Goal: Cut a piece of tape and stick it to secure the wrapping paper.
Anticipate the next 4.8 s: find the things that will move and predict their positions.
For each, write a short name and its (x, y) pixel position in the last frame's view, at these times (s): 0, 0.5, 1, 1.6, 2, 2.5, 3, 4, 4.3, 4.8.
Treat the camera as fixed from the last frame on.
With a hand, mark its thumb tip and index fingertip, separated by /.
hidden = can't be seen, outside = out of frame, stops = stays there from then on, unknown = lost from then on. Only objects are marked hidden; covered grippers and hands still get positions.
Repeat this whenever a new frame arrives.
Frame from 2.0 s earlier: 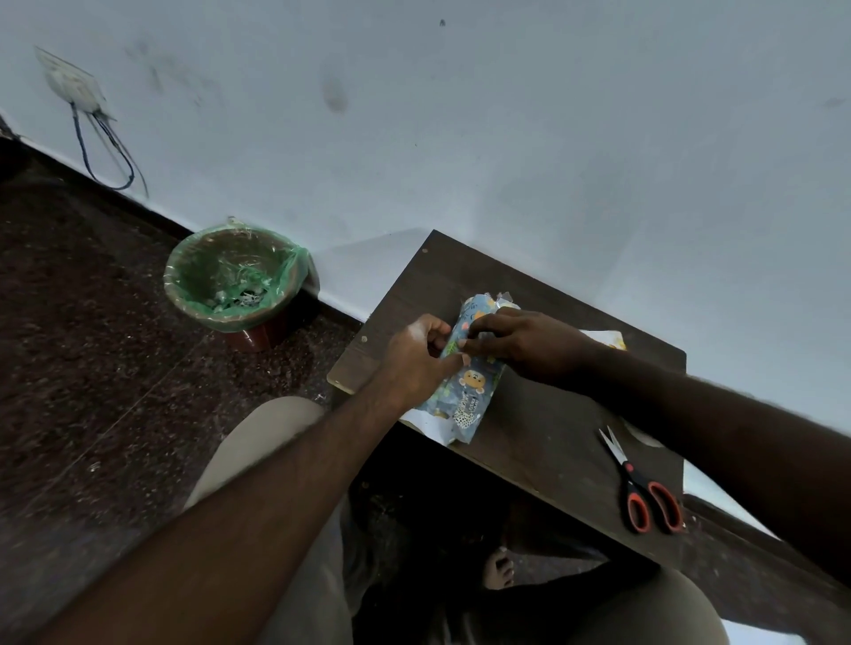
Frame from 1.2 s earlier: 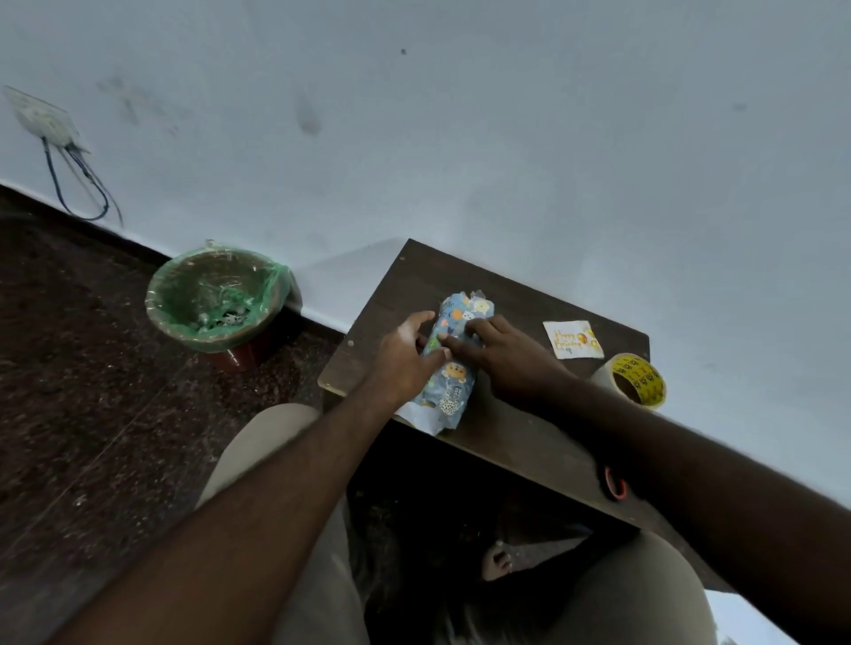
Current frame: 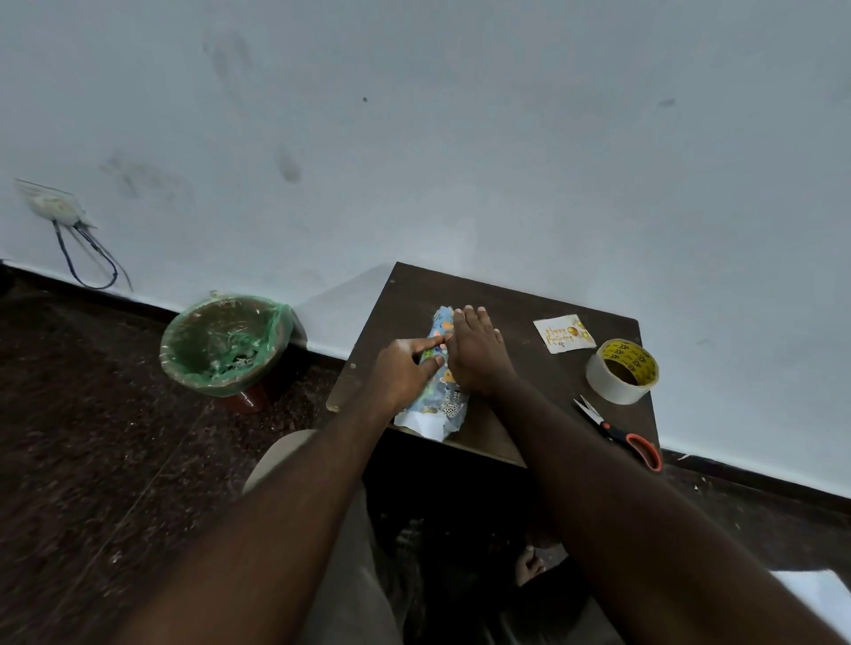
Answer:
box wrapped in blue patterned paper: (443, 375) (458, 370) (461, 373) (469, 387) (468, 399) stops
left hand: (439, 355)/(440, 335) (453, 363)/(446, 341) (462, 370)/(443, 344) (468, 390)/(425, 344) (462, 375)/(455, 354) (457, 358)/(458, 357) (465, 350)/(476, 331) (410, 353)/(415, 376) (429, 368)/(423, 381) (434, 380)/(411, 379)
right hand: (451, 333)/(459, 310) (448, 433)/(464, 409) (470, 419)/(464, 424) (531, 389)/(514, 407) (489, 376)/(494, 362) (490, 375)/(485, 366) (486, 384)/(503, 374) (503, 376)/(515, 389) (504, 372)/(511, 382) (491, 383)/(511, 386)

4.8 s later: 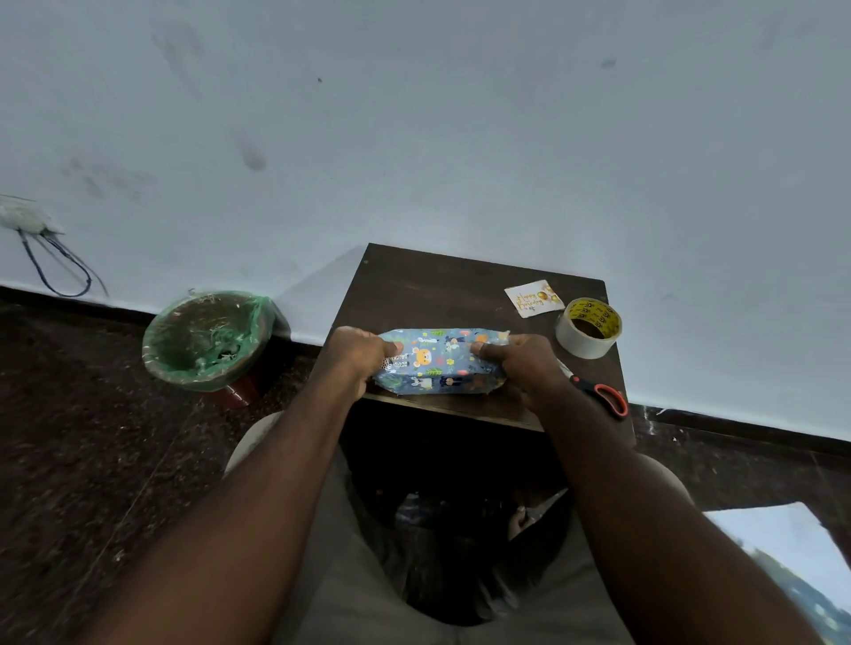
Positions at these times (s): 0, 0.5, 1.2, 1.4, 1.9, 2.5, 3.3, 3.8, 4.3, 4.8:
box wrapped in blue patterned paper: (440, 360) (440, 361) (440, 361) (440, 361) (441, 362) (439, 362) (455, 343) (476, 318) (454, 336) (451, 341)
left hand: (409, 349)/(388, 350) (405, 350)/(388, 350) (401, 350)/(389, 351) (403, 350)/(391, 351) (406, 354)/(391, 351) (386, 338)/(383, 363) (437, 382)/(446, 316) (441, 333)/(452, 297) (420, 301)/(445, 283) (437, 315)/(447, 297)
right hand: (463, 347)/(485, 351) (463, 346)/(487, 354) (475, 352)/(487, 356) (475, 353)/(488, 356) (473, 353)/(488, 361) (478, 349)/(488, 362) (490, 356)/(520, 317) (469, 338)/(508, 308) (504, 313)/(471, 324) (465, 318)/(476, 307)

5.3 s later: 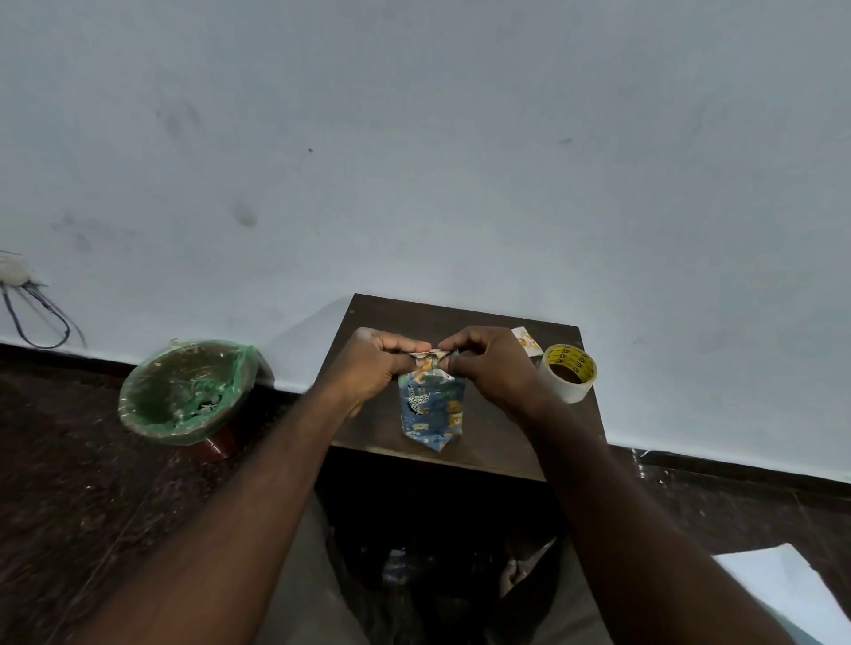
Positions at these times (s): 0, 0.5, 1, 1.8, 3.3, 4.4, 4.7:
box wrapped in blue patterned paper: (431, 399) (429, 403) (431, 402) (428, 404) (423, 382) stops
left hand: (421, 364)/(429, 347) (417, 366)/(418, 356) (410, 365)/(415, 350) (410, 367)/(423, 373) (423, 431)/(422, 418) (414, 429)/(409, 396) (423, 415)/(410, 385)
right hand: (443, 365)/(440, 353) (443, 362)/(431, 355) (458, 363)/(435, 356) (435, 372)/(437, 390) (447, 439)/(440, 406) (448, 428)/(442, 400) (444, 420)/(440, 391)

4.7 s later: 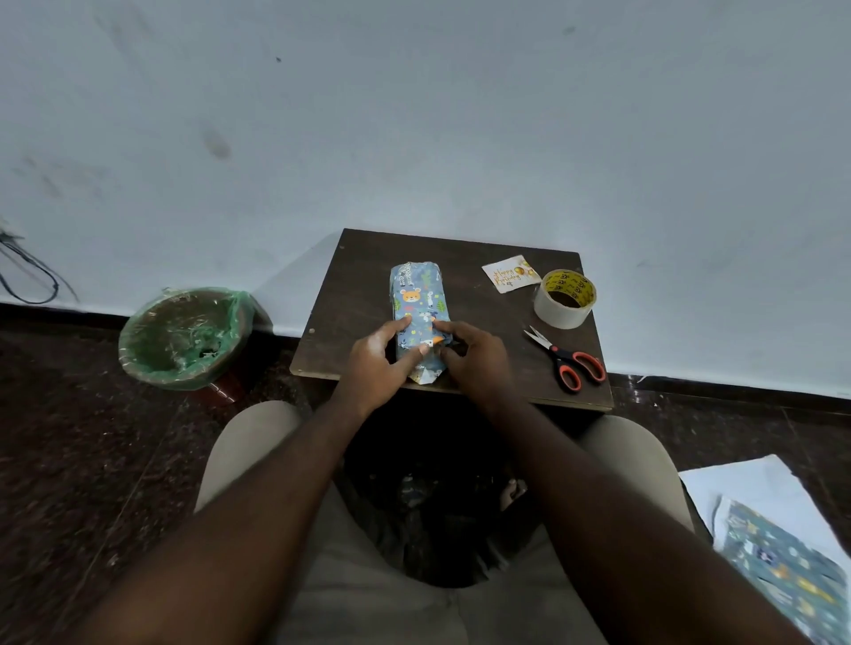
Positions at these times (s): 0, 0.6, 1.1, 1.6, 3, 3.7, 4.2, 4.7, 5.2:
left hand: (420, 345)/(406, 317) (421, 340)/(405, 317) (425, 351)/(402, 313) (423, 354)/(396, 313) (410, 354)/(400, 311) (416, 359)/(404, 312) (418, 353)/(403, 309) (391, 328)/(376, 317) (457, 374)/(474, 375)
right hand: (441, 349)/(437, 322) (431, 331)/(434, 328) (400, 289)/(422, 286) (404, 289)/(417, 280) (411, 281)/(424, 272) (412, 280)/(424, 279) (406, 274)/(420, 274) (456, 283)/(453, 284) (486, 363)/(477, 378)

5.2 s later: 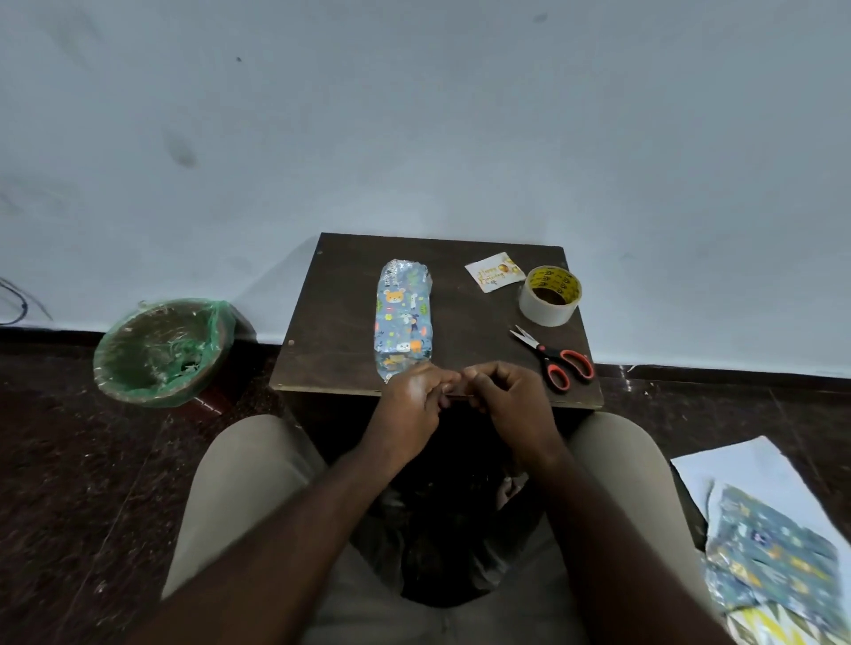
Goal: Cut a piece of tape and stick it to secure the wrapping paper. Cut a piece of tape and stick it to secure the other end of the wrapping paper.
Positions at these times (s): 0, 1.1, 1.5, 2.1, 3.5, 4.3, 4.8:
roll of clear tape: (549, 295) (450, 359) (454, 406) (460, 450) (496, 470) (516, 501) (514, 533)
left hand: (442, 381)/(460, 381) (450, 354)/(421, 307) (464, 405)/(447, 347) (479, 419)/(470, 400) (510, 459)/(523, 373) (538, 486)/(563, 412) (546, 484)/(573, 430)
right hand: (472, 369)/(463, 385) (455, 378)/(481, 318) (456, 400)/(454, 380) (467, 407)/(477, 382) (517, 396)/(505, 389) (544, 399)/(534, 382) (543, 414)/(511, 377)

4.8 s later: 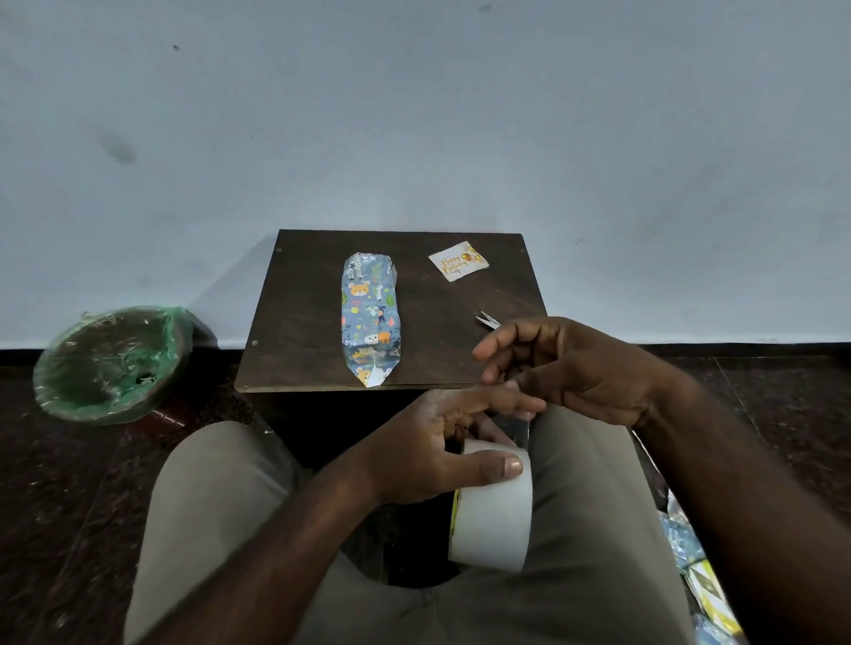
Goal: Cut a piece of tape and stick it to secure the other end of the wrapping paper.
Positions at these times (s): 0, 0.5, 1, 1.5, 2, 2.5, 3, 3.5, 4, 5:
roll of clear tape: (491, 507) (477, 522) (459, 431) (438, 418) (430, 427) (429, 432) (430, 459) (436, 503) (431, 508) (429, 503)
red and black scissors: (488, 321) (488, 321) (488, 321) (488, 321) (510, 341) (495, 343) (506, 392) (494, 420) (484, 423) (474, 419)
left hand: (517, 456)/(539, 402) (516, 453)/(539, 418) (464, 377)/(475, 344) (446, 361)/(444, 331) (430, 382)/(442, 342) (432, 392)/(440, 345) (441, 401)/(452, 360) (460, 432)/(485, 390) (462, 434)/(484, 393) (455, 434)/(474, 389)
right hand: (511, 391)/(478, 357) (505, 399)/(463, 361) (446, 422)/(433, 370) (430, 437)/(420, 376) (524, 352)/(534, 352) (512, 351)/(500, 348) (539, 400)/(506, 373) (535, 407)/(495, 404) (527, 417)/(489, 407) (516, 420)/(484, 405)

